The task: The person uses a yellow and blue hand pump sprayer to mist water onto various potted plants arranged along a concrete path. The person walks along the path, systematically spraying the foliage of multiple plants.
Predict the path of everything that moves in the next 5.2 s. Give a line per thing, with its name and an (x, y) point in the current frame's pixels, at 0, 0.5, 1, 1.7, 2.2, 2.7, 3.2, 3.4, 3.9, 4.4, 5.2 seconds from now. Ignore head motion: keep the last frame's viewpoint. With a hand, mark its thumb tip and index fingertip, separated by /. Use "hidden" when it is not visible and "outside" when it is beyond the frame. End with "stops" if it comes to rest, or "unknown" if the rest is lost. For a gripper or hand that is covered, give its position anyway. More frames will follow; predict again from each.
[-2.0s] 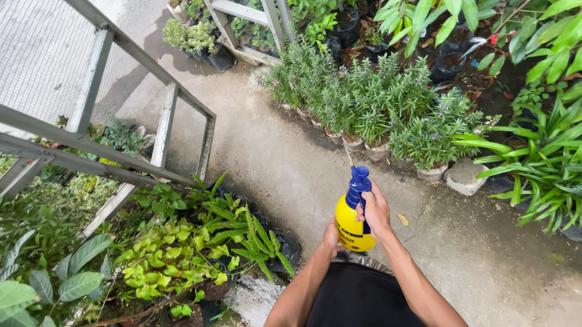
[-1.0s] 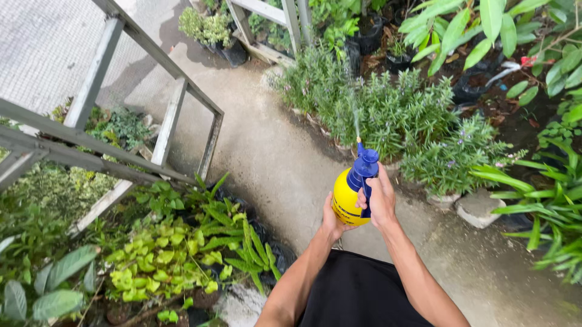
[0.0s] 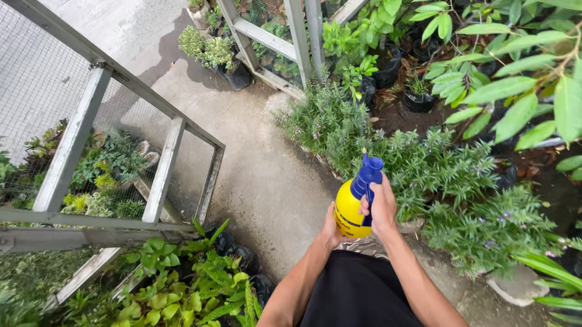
yellow and blue pump sprayer: (357, 202) (365, 128) (355, 85) (335, 38) (336, 39) (333, 68) (336, 75) (338, 72) (341, 87) (351, 91) (357, 78)
left hand: (333, 203)/(356, 208) (341, 135)/(359, 143) (335, 93)/(353, 103) (320, 46)/(336, 60) (320, 49)/(336, 65) (316, 78)/(331, 95) (318, 84)/(332, 102) (319, 82)/(333, 99) (323, 96)/(335, 114) (333, 95)/(340, 115) (340, 83)/(347, 100)
right hand: (374, 186)/(371, 170) (383, 107)/(382, 94) (368, 63)/(375, 51) (341, 10)/(350, 2) (344, 1)/outside (344, 29)/(344, 27) (351, 38)/(350, 37) (353, 38)/(353, 34) (359, 48)/(357, 48) (375, 59)/(377, 57) (378, 49)/(383, 44)

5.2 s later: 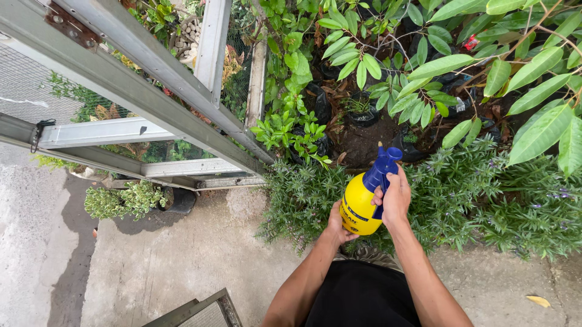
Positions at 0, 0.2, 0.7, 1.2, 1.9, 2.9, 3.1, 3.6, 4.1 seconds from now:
yellow and blue pump sprayer: (367, 197) (367, 198) (364, 210) (361, 206) (345, 190) (328, 195) (327, 194) (329, 199) (332, 205)
left hand: (339, 200)/(356, 207) (338, 201)/(356, 209) (339, 216)/(357, 228) (336, 213)/(356, 222) (320, 199)/(340, 202) (305, 203)/(325, 203) (305, 202)/(325, 203) (307, 207)/(326, 206) (310, 213)/(328, 216)
right hand: (390, 176)/(385, 162) (387, 175)/(379, 163) (384, 181)/(380, 171) (378, 180)/(371, 170) (349, 178)/(352, 160) (326, 191)/(336, 169) (325, 190)/(335, 169) (329, 188)/(338, 169) (335, 188)/(335, 173)

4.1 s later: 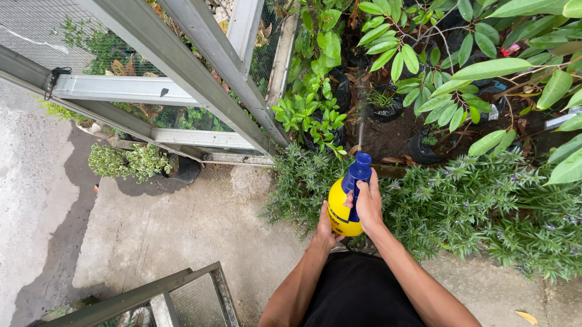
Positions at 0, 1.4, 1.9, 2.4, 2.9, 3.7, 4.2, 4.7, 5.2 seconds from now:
yellow and blue pump sprayer: (350, 199) (368, 199) (384, 188) (405, 185) (412, 186) (417, 177) (402, 189) (399, 204) (383, 209)
left hand: (324, 203)/(341, 208) (339, 201)/(352, 207) (352, 188)/(365, 195) (370, 189)/(381, 199) (378, 189)/(387, 199) (378, 178)/(384, 185) (369, 192)/(378, 202) (364, 199)/(376, 213) (351, 207)/(364, 218)
right hand: (360, 183)/(362, 166) (388, 185)/(390, 170) (408, 185)/(418, 164) (440, 172)/(438, 149) (453, 174)/(454, 151) (458, 174)/(469, 150) (440, 177)/(441, 158) (436, 186)/(436, 173) (412, 187)/(409, 175)

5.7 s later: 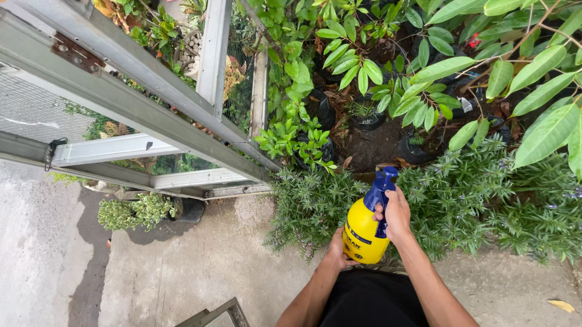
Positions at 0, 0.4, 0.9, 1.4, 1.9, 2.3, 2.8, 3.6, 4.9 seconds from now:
yellow and blue pump sprayer: (369, 222) (369, 222) (380, 231) (374, 242) (369, 249) (379, 246) (398, 245) (416, 239) (414, 234)
left hand: (342, 227)/(359, 234) (342, 224)/(357, 232) (351, 226)/(364, 234) (345, 239)/(357, 246) (341, 242)/(353, 248) (351, 239)/(361, 246) (366, 238)/(378, 245) (379, 229)/(390, 233) (377, 227)/(389, 230)
right hand: (387, 192)/(383, 184) (392, 194)/(388, 188) (412, 208)/(410, 202) (404, 223)/(401, 216) (401, 236)/(402, 227) (415, 236)/(415, 225) (436, 243)/(442, 225) (457, 241)/(461, 219) (448, 238)/(457, 213)

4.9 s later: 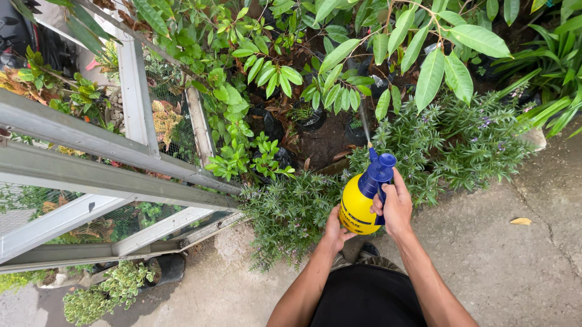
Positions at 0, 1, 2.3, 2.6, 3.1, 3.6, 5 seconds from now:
yellow and blue pump sprayer: (366, 197) (369, 212) (339, 227) (334, 222) (340, 225) (338, 216) (321, 200)
left hand: (338, 205)/(350, 205) (341, 217)/(352, 221) (321, 240)/(343, 247) (317, 234)/(339, 240) (323, 235)/(348, 251) (324, 232)/(353, 242) (300, 219)/(310, 215)
right hand: (385, 186)/(386, 163) (393, 191)/(391, 178) (336, 200)/(333, 185) (330, 199)/(323, 183) (329, 198)/(323, 184) (325, 188)/(322, 177) (334, 196)/(330, 171)

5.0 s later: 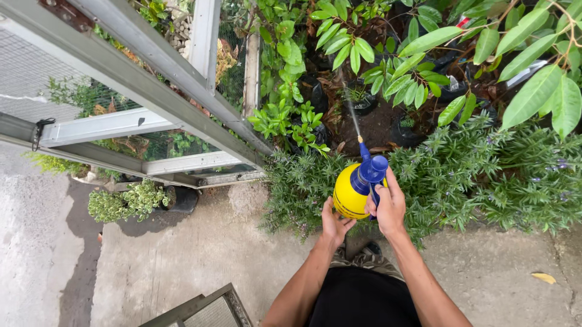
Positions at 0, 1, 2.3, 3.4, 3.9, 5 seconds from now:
yellow and blue pump sprayer: (358, 187) (359, 195) (396, 215) (520, 256) outside outside
left hand: (329, 198)/(338, 198) (332, 203)/(343, 205) (366, 212)/(372, 218) (458, 243)/(455, 255) (532, 263)/(525, 271) (555, 221)/(552, 231)
right hand: (379, 188)/(383, 161) (377, 194)/(386, 170) (422, 216)/(437, 198) outside outside outside

